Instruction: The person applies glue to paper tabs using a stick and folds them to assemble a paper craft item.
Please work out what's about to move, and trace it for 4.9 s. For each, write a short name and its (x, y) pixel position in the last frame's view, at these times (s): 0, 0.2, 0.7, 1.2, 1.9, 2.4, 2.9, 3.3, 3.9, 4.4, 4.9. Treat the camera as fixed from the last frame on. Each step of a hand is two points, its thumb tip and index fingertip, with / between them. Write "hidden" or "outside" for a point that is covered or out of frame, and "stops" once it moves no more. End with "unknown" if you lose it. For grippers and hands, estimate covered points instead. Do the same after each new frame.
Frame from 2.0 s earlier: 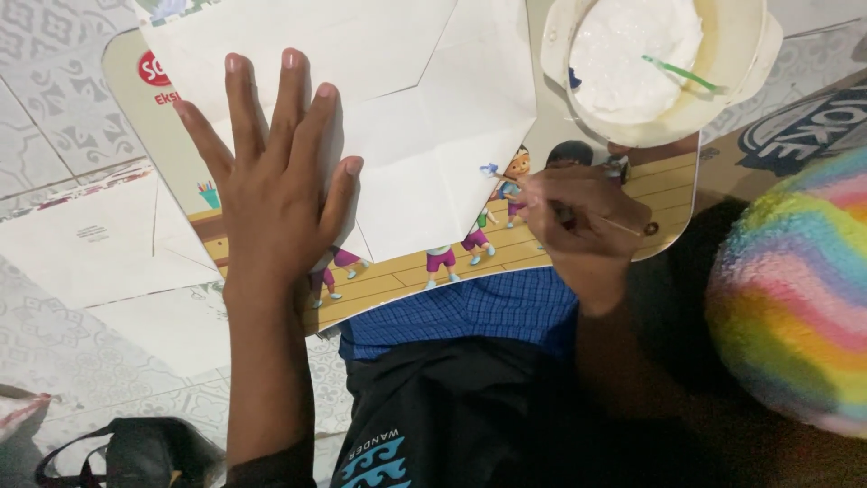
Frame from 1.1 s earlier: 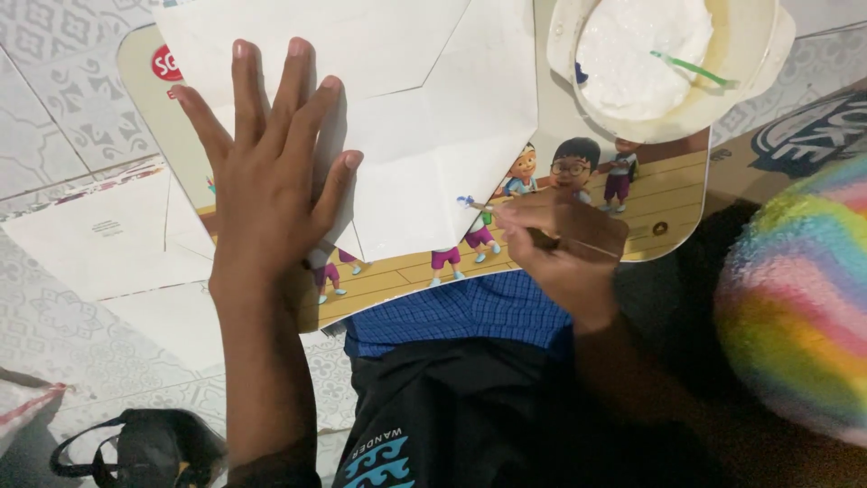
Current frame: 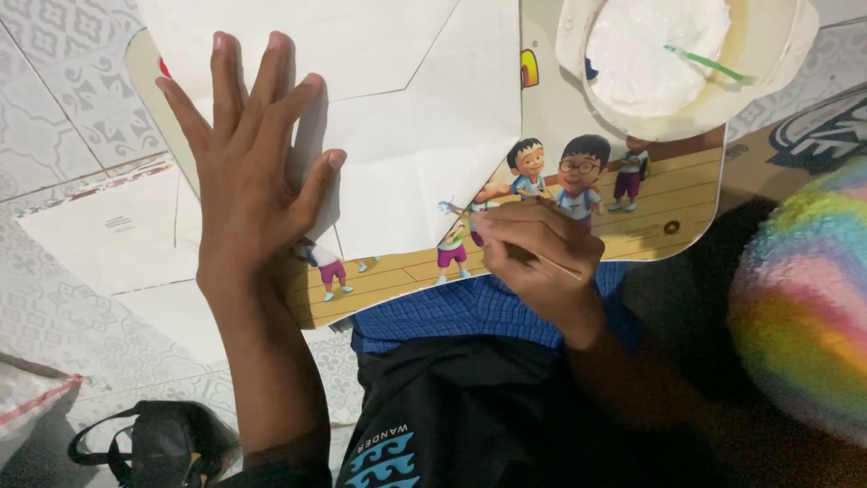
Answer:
wooden glue stick with blue tip: (511, 241) (499, 247) (504, 247) (567, 216) (516, 233) (531, 218) (504, 240) (803, 108) (719, 77) (746, 48) (705, 57)
white folded paper bag: (355, 92) (353, 92) (356, 92) (356, 91) (354, 91) (353, 94) (352, 95) (369, 100) (380, 107) (384, 119) (396, 108)
left hand: (343, 143)/(321, 82) (343, 143)/(321, 84) (346, 145)/(322, 82) (347, 145)/(323, 83) (344, 146)/(321, 86) (345, 146)/(321, 85) (343, 146)/(321, 84) (357, 153)/(335, 85) (338, 158)/(318, 101) (311, 165)/(287, 125) (306, 167)/(291, 117)
right hand: (483, 224)/(490, 221) (475, 235)/(475, 232) (480, 232)/(479, 229) (538, 201)/(554, 191) (494, 219)/(493, 214) (505, 203)/(510, 195) (485, 234)/(486, 226) (780, 79)/(788, 67) (712, 42)/(715, 33) (745, 54)/(745, 33) unknown

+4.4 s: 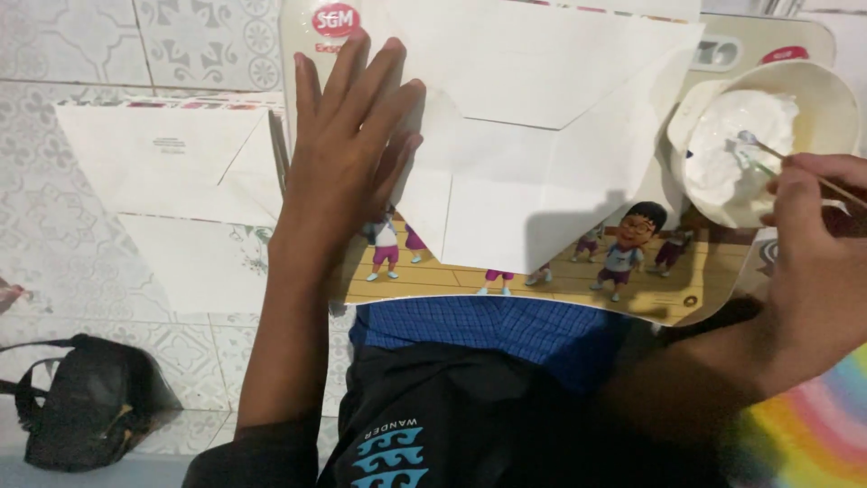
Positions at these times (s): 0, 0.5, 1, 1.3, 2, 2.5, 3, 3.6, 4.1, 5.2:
wooden glue stick with blue tip: (806, 172) (792, 169) (775, 165) (763, 162) (494, 163) (470, 170) (473, 168) (466, 176) stops
left hand: (412, 134)/(418, 89) (401, 134)/(417, 83) (402, 136)/(404, 79) (396, 137)/(399, 80) (383, 136)/(394, 81) (379, 143)/(394, 87) stops

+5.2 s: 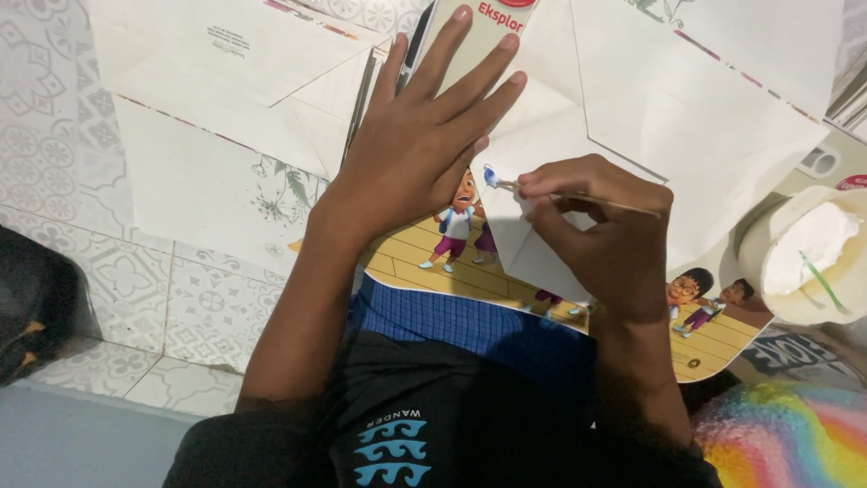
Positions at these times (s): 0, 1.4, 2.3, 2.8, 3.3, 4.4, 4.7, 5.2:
wooden glue stick with blue tip: (574, 197) (570, 205) (566, 205) (563, 199) (563, 197) (562, 207) (572, 221) (569, 219)
right hand: (525, 198)/(535, 191) (522, 205)/(531, 198) (526, 202)/(534, 198) (529, 198)/(530, 190) (531, 197)/(529, 191) (525, 216)/(531, 200) (530, 225)/(535, 210) (527, 223)/(533, 210)

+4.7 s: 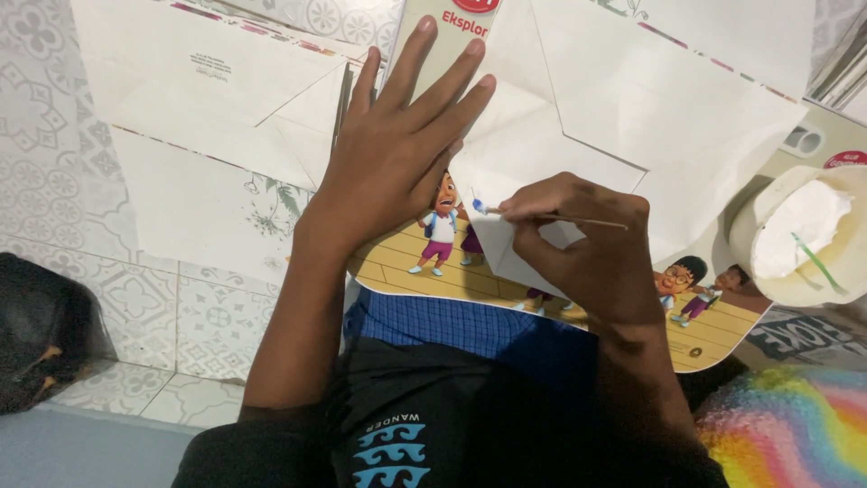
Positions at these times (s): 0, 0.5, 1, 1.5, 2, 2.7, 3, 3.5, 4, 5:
wooden glue stick with blue tip: (550, 217) (547, 216) (547, 216) (552, 212) (547, 215) (555, 219) (549, 199) (546, 198) (550, 202) (561, 218)
right hand: (511, 224)/(512, 209) (507, 221)/(510, 209) (510, 225)/(509, 210) (511, 228)/(514, 210) (510, 226)/(513, 212) (517, 233)/(516, 221) (512, 213)/(513, 200) (508, 210)/(511, 194) (514, 212)/(515, 198) (526, 223)/(532, 215)

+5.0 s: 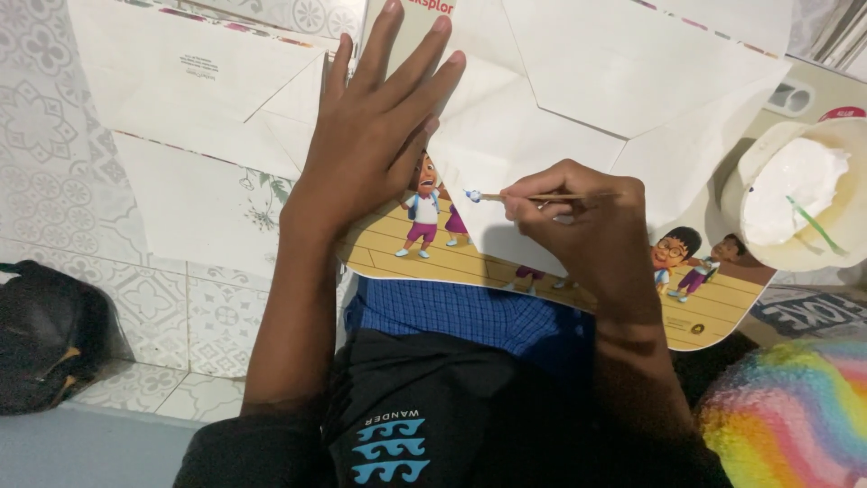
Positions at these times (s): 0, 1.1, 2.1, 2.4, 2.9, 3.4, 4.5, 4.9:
wooden glue stick with blue tip: (545, 197) (545, 202) (539, 194) (542, 207) (539, 213) (537, 210) (537, 230) (544, 226)
right hand: (510, 203)/(515, 195) (508, 210)/(511, 199) (507, 196)/(507, 194) (510, 212)/(507, 210) (508, 217)/(503, 209) (507, 214)/(502, 208) (511, 234)/(504, 225) (511, 228)/(507, 218)

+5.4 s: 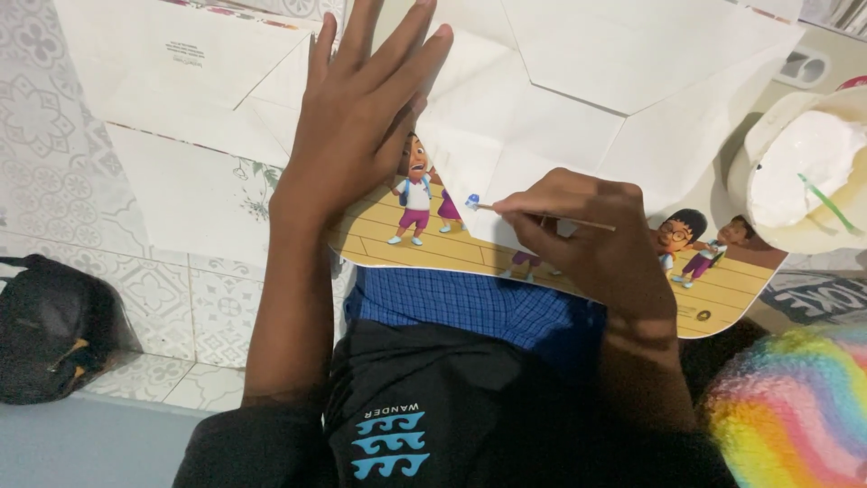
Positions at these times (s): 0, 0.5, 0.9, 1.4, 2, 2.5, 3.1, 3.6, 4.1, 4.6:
wooden glue stick with blue tip: (542, 216) (536, 218) (533, 215) (535, 209) (538, 210) (538, 212) (542, 205) (506, 167) (506, 184) (497, 166)
right hand: (508, 221)/(503, 212) (508, 222)/(500, 214) (505, 216)/(497, 209) (503, 208)/(498, 198) (508, 213)/(501, 203) (507, 212)/(502, 206) (504, 204)/(501, 196) (482, 153)/(471, 152) (477, 185)/(464, 175) (471, 159)/(460, 153)

